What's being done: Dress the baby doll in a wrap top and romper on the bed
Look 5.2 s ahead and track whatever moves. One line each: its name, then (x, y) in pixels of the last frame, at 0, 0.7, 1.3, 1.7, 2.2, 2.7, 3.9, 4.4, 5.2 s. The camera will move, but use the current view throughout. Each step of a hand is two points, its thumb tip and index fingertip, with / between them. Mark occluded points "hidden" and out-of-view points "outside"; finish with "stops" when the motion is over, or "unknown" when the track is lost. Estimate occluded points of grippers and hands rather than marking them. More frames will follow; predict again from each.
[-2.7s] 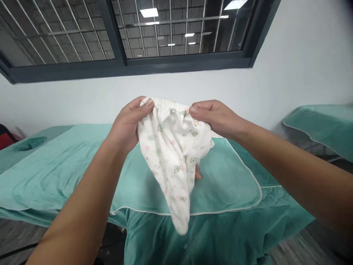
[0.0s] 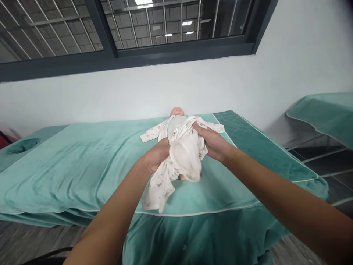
white patterned baby romper pants: (179, 157) (190, 187) (187, 173) (186, 154) (183, 151) (180, 152) (183, 149) (186, 154) (194, 173)
left hand: (188, 141)/(193, 141) (192, 171)/(195, 171) (198, 158)/(198, 157) (190, 135)/(187, 137) (177, 131)/(178, 133) (175, 130)/(175, 136) (176, 134)/(177, 132) (180, 141)/(180, 140) (188, 176)/(187, 180)
right hand: (192, 121)/(182, 124) (198, 170)/(194, 168) (201, 155)/(201, 156) (197, 137)/(196, 139) (186, 132)/(188, 134) (178, 138)/(180, 139) (179, 137)/(174, 135) (182, 145)/(177, 145) (188, 159)/(186, 158)

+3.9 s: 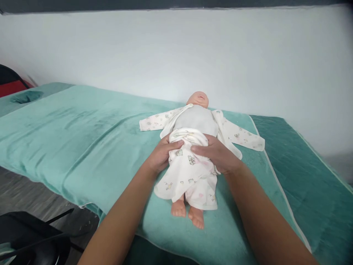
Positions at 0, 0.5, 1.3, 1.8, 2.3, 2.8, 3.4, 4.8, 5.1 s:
white patterned baby romper pants: (189, 168) (192, 182) (196, 214) (190, 201) (181, 191) (185, 200) (181, 182) (189, 175) (189, 175)
left hand: (186, 142)/(188, 136) (187, 163)/(188, 155) (181, 235)/(180, 225) (171, 198)/(174, 187) (161, 163)/(164, 169) (175, 214)/(165, 176) (166, 157)/(162, 155) (161, 131)/(161, 133) (173, 117)/(172, 117)
right hand: (189, 151)/(182, 140) (189, 168)/(180, 161) (193, 190)/(190, 185) (186, 180)/(191, 177) (186, 190)/(178, 176) (186, 194)/(182, 182) (187, 181)/(185, 176) (210, 132)/(210, 145) (224, 126)/(228, 124)

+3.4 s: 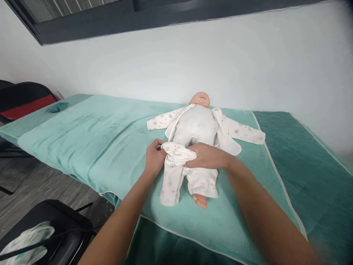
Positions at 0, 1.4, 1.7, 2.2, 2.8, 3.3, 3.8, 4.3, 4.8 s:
white patterned baby romper pants: (182, 171) (189, 164) (189, 164) (189, 164) (189, 164) (187, 165) (188, 170) (191, 159) (191, 157)
left hand: (169, 150)/(166, 148) (165, 128)/(165, 130) (175, 116)/(175, 116) (159, 113)/(156, 118) (154, 126)/(152, 128) (177, 135)/(175, 137) (176, 150)/(175, 150) (171, 129)/(167, 130) (175, 123)/(175, 127)
right hand: (185, 166)/(184, 164) (203, 125)/(206, 137) (221, 122)/(225, 119) (224, 121)/(226, 127) (249, 131)/(252, 136) (196, 146)/(203, 153) (197, 152)/(206, 155) (213, 130)/(216, 137) (216, 129)/(219, 131)

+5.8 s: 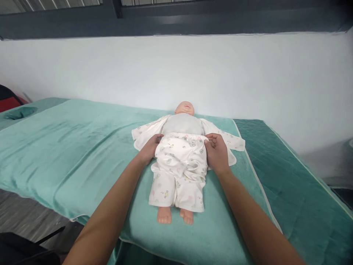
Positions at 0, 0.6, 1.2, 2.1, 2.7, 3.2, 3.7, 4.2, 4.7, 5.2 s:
left hand: (166, 144)/(166, 137) (172, 144)/(175, 139) (170, 137)/(169, 142) (169, 136)/(169, 134) (172, 132)/(168, 133) (168, 122)/(164, 125) (159, 125)/(157, 126) (162, 131)/(162, 129) (163, 131)/(165, 127) unknown
right hand: (205, 141)/(206, 138) (196, 147)/(199, 143) (198, 141)/(201, 140) (202, 142)/(201, 140) (194, 141)/(197, 137) (189, 121)/(194, 126) (200, 120)/(202, 127) (198, 141)/(199, 134) (197, 138)/(196, 138) (192, 135)/(191, 132)

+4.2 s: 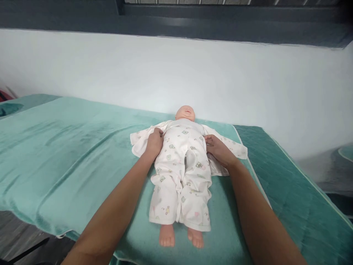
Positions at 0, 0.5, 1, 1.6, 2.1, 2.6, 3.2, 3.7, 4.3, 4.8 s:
white patterned baby romper pants: (183, 174) (183, 175) (183, 175) (185, 178) (185, 180) (186, 180) (185, 177) stops
right hand: (202, 148)/(203, 141) (200, 145)/(199, 145) (196, 142)/(195, 139) (199, 147)/(196, 145) (201, 151)/(197, 144) (195, 145)/(194, 140) (194, 141)/(194, 143) (199, 138)/(204, 146) (202, 139)/(200, 140) (200, 132)/(199, 133)

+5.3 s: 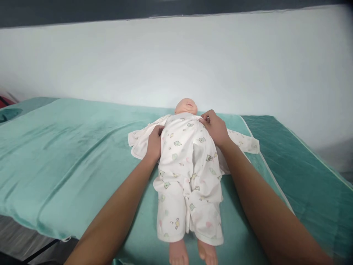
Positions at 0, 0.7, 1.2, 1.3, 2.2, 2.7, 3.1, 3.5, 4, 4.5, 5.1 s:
white patterned baby romper pants: (189, 175) (189, 178) (190, 177) (191, 177) (190, 179) (188, 183) (186, 195) (189, 180) (189, 190) (187, 193) (188, 182)
left hand: (166, 134)/(168, 132) (175, 120)/(175, 123) (174, 117)/(171, 120) (174, 116)/(171, 119) (163, 231)/(167, 216) (169, 256)/(174, 251) (143, 253)/(150, 251) (186, 262)/(199, 257) outside outside (157, 182)/(167, 172)
right hand: (201, 121)/(204, 122) (196, 120)/(199, 125) (196, 116)/(198, 120) (196, 116)/(198, 120) (224, 240)/(223, 233) (183, 249)/(178, 249) outside (218, 244)/(213, 238) outside (234, 262)/(227, 259) (216, 180)/(210, 167)

